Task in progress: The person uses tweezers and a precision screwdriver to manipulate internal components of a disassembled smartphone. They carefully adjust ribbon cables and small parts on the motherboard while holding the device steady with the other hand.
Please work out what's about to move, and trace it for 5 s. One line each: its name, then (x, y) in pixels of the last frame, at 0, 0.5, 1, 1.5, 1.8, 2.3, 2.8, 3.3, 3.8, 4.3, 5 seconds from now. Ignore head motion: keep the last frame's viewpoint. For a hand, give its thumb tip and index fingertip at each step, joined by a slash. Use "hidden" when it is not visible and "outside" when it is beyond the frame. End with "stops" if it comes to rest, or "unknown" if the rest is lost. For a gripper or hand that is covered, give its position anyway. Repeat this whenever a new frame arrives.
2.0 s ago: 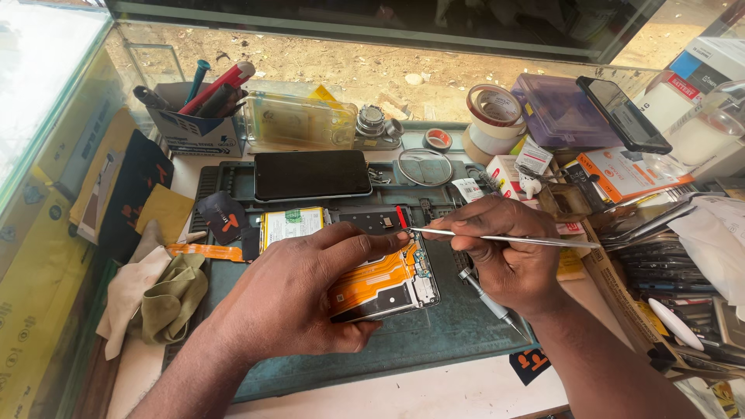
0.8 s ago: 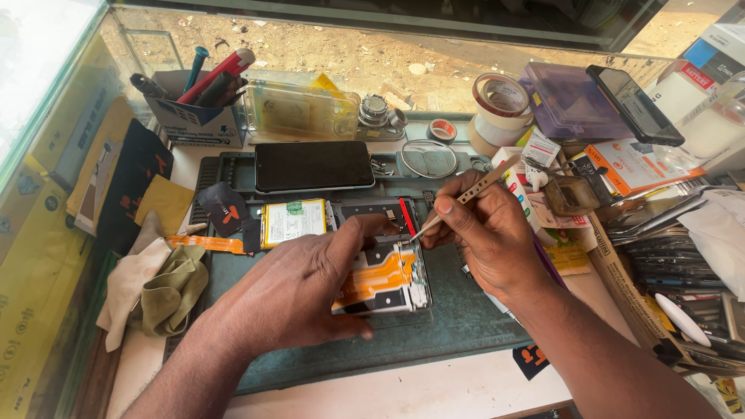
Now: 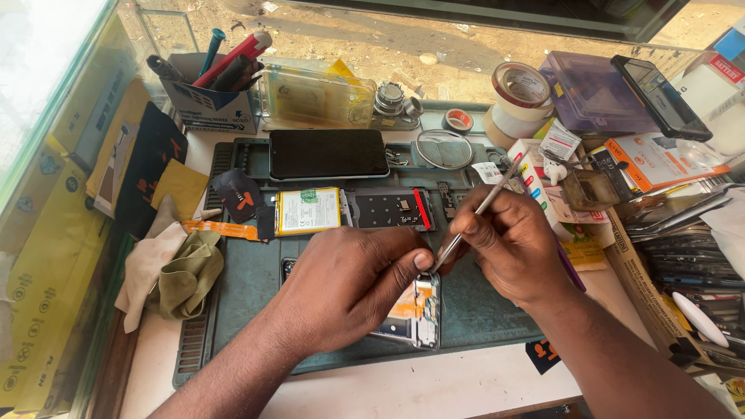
opened smartphone with orange ribbon cable: (378, 307) (376, 318) (375, 330) (374, 337) (377, 331) (369, 311) stops
metal tweezers: (478, 212) (462, 213) (456, 215) (480, 242) (454, 275) (440, 283) (452, 283) (443, 286) (446, 282) (441, 291) (436, 297)
left hand: (429, 256)/(411, 268) (445, 293)/(425, 284) (444, 297)/(419, 296) (451, 305)/(428, 298) (411, 377)/(389, 321) (388, 377)/(367, 297) (381, 376)/(361, 300) (381, 368)/(366, 296) (381, 370)/(371, 291) (379, 372)/(366, 297) (384, 371)/(369, 298)
right hand: (468, 223)/(460, 229) (440, 231)/(439, 241) (437, 237)/(436, 247) (449, 269)/(449, 265) (455, 291)/(448, 281) (442, 298)/(439, 286) (441, 306)/(437, 284) (440, 301)/(436, 288) (434, 307)/(431, 294) (434, 309)/(426, 293) (431, 304)/(422, 302)

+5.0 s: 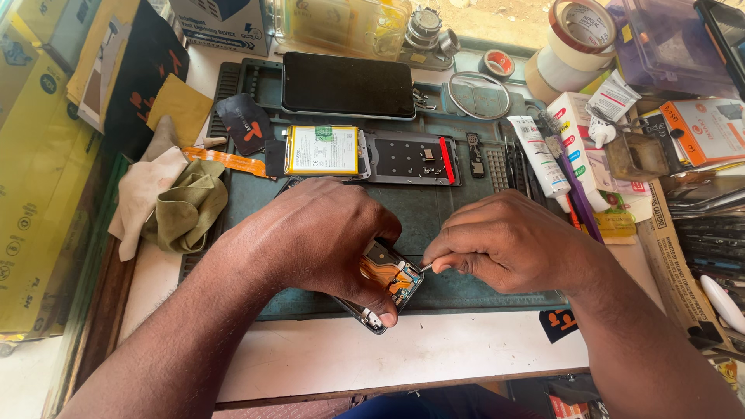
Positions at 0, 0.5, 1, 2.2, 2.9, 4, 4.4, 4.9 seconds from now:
opened smartphone with orange ribbon cable: (371, 269) (371, 270) (370, 270) (372, 260) (365, 251) (364, 259) (365, 261) (367, 266)
metal tweezers: (448, 260) (451, 258) (446, 261) (452, 249) (459, 229) (442, 249) (442, 250) (445, 256)
left hand: (388, 328)/(378, 254) (383, 328)/(375, 256) (388, 333)/(374, 260) (393, 326)/(355, 259) (388, 311)/(363, 244) (389, 321)/(365, 250) (387, 323)/(366, 254) (392, 332)/(368, 259)
right hand: (442, 266)/(432, 262) (434, 280)/(436, 267) (432, 276)/(430, 262) (434, 259)/(431, 255) (442, 257)/(437, 233) (433, 270)/(423, 250) (434, 269)/(427, 252) (434, 267)/(434, 254)

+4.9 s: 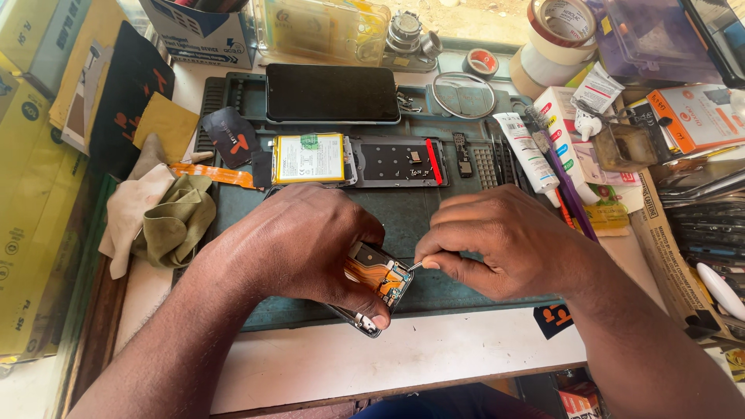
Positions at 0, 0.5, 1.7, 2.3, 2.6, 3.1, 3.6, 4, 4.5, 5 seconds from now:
metal tweezers: (438, 256) (441, 262) (442, 264) (437, 267) (441, 265) (438, 267) (445, 248) (441, 260) (433, 266) (430, 271)
right hand: (428, 267)/(427, 255) (434, 277)/(432, 262) (432, 283)/(432, 268) (428, 281)/(426, 270) (431, 287)/(427, 268) (428, 281)/(421, 272) (435, 273)/(428, 251) (428, 286)/(422, 265) (425, 288)/(424, 269) (419, 287)/(427, 272)

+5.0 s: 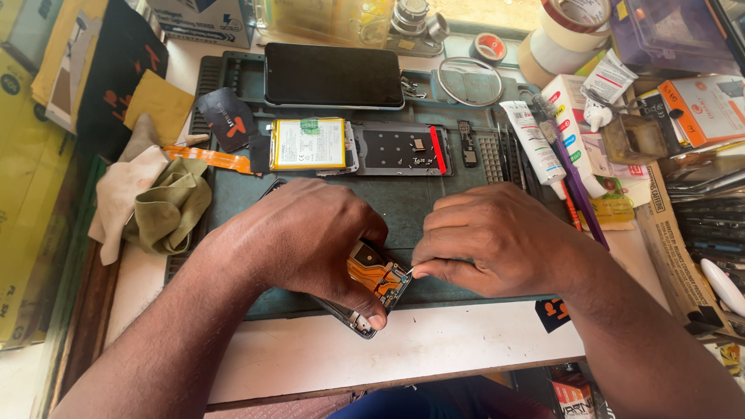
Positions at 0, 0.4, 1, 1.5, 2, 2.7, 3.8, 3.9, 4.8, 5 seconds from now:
metal tweezers: (431, 263) (433, 265) (434, 265) (443, 259) (434, 264) (442, 263) (443, 254) (444, 248) (431, 257) (431, 257)
left hand: (379, 329)/(366, 259) (380, 336)/(372, 259) (381, 340)/(377, 263) (380, 340)/(371, 264) (383, 345)/(377, 268) (380, 343)/(369, 267) stops
right hand: (419, 279)/(428, 264) (424, 280)/(432, 266) (427, 281)/(427, 268) (430, 283)/(429, 262) (424, 282)/(428, 267) (430, 283)/(431, 266) (435, 274)/(433, 257) (437, 273)/(435, 250) (431, 278)/(406, 259) (430, 279)/(409, 262)

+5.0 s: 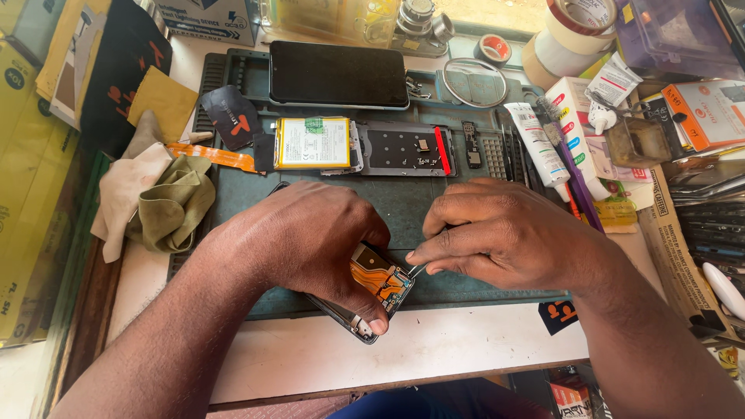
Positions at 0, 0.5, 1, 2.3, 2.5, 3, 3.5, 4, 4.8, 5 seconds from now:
left hand: (381, 338)/(373, 265) (381, 344)/(384, 268) (380, 336)/(375, 262) (380, 339)/(378, 263) (379, 339)/(368, 267) (383, 346)/(377, 271) (377, 340)/(377, 265) (379, 332)/(366, 263) (376, 322)/(360, 254) (376, 322)/(364, 256)
right hand: (433, 280)/(412, 263) (426, 284)/(417, 270) (428, 286)/(431, 274) (419, 282)/(435, 270) (422, 282)/(447, 273) (427, 284)/(443, 273) (437, 282)/(442, 270) (432, 272)/(437, 254) (434, 262)/(414, 247) (434, 265)/(417, 249)

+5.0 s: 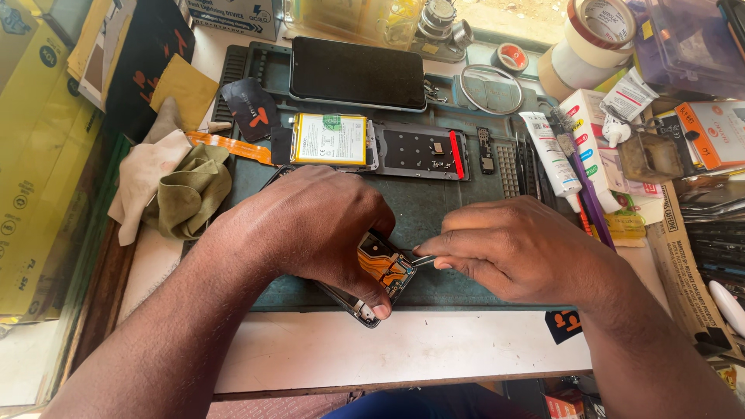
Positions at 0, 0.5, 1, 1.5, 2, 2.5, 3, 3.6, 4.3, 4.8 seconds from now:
opened smartphone with orange ribbon cable: (367, 260) (368, 261) (367, 258) (366, 254) (363, 240) stops
metal tweezers: (436, 257) (436, 262) (439, 254) (440, 248) (437, 234) (439, 231) (445, 225) (445, 228) (459, 235) (473, 224)
left hand: (382, 322)/(372, 256) (378, 325)/(371, 259) (377, 317)/(370, 253) (385, 313)/(356, 249) (384, 300)/(351, 237) (386, 296)/(350, 233) stops
right hand: (441, 268)/(425, 251) (440, 270)/(429, 258) (434, 265)/(434, 253) (432, 260)/(443, 247) (428, 249)/(420, 232) (429, 243)/(425, 230) (429, 241)/(424, 227) (432, 244)/(433, 229) (437, 254)/(437, 232) (451, 247)/(441, 222)

